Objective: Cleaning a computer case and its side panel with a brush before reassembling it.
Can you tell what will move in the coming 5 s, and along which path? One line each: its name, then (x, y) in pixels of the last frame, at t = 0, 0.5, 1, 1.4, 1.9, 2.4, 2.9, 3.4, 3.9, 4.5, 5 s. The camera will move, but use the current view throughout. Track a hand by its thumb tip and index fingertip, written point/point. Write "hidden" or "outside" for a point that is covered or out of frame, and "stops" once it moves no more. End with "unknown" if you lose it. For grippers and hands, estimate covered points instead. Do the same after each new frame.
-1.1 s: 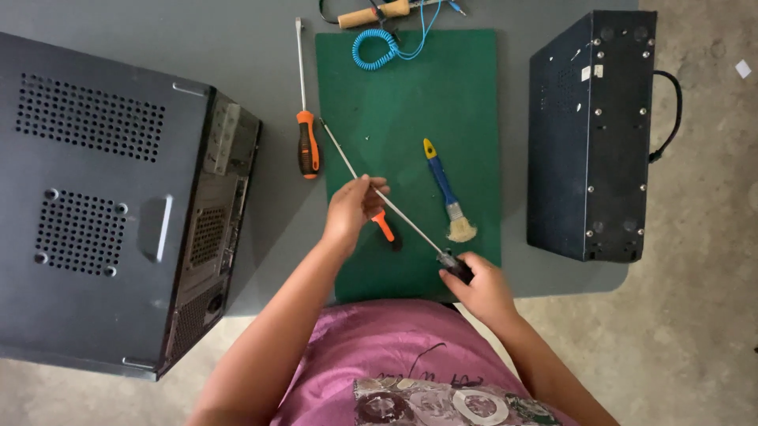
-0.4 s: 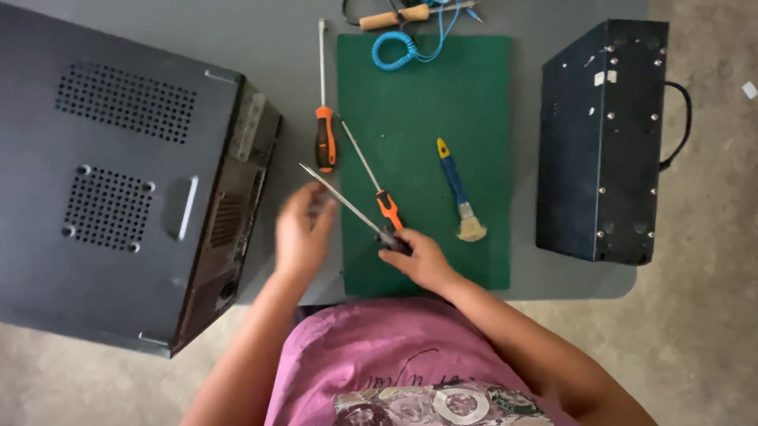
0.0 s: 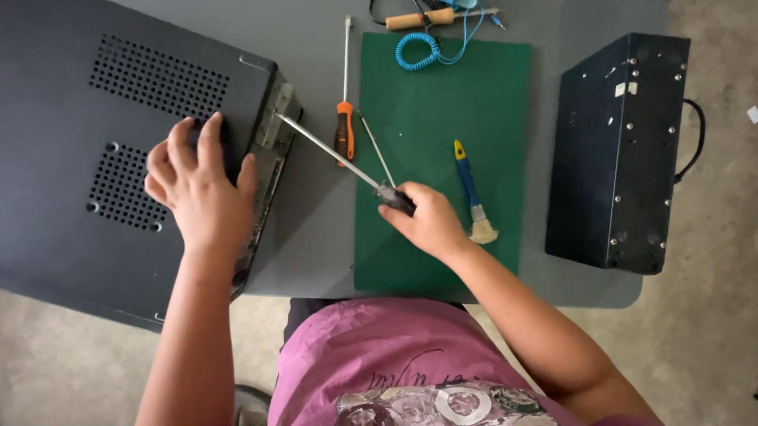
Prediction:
long screwdriver with black and clear handle: (355, 169) (353, 160) (364, 154) (362, 151) (371, 144) (374, 140) (374, 141) (376, 138) stops
left hand: (247, 158)/(216, 119) (246, 157)/(214, 117) (244, 157)/(216, 118) (247, 161)/(214, 117) (252, 164)/(209, 114) (256, 175)/(216, 117) stops
right hand: (381, 212)/(392, 195) (381, 204)/(390, 183) (407, 198)/(415, 163) (422, 172)/(423, 166) (439, 165)/(438, 165) (445, 154)/(446, 156) (441, 153)/(443, 156) (438, 158)/(441, 153) (434, 158)/(439, 153) (440, 148)/(445, 154) (437, 145)/(442, 150)

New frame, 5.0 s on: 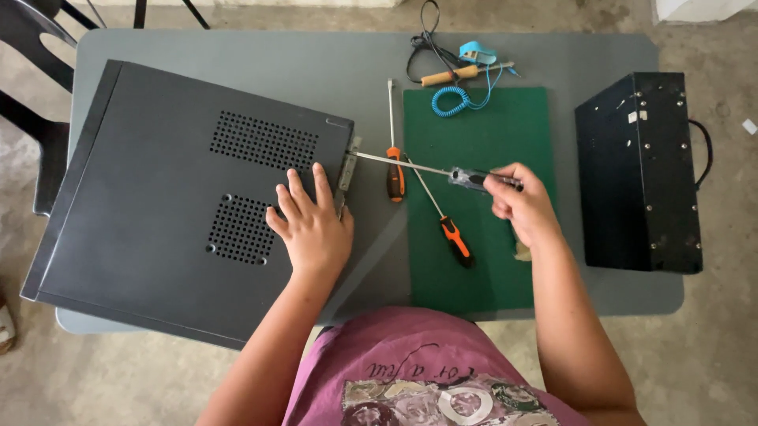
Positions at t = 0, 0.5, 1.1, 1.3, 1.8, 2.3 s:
long screwdriver with black and clear handle: (437, 170) (438, 173) (431, 183) stops
right hand: (492, 175)/(495, 179) (493, 175)/(497, 182) (485, 195)/(485, 196) (488, 196)/(484, 196) (480, 206)/(481, 199) (488, 190)/(485, 199)

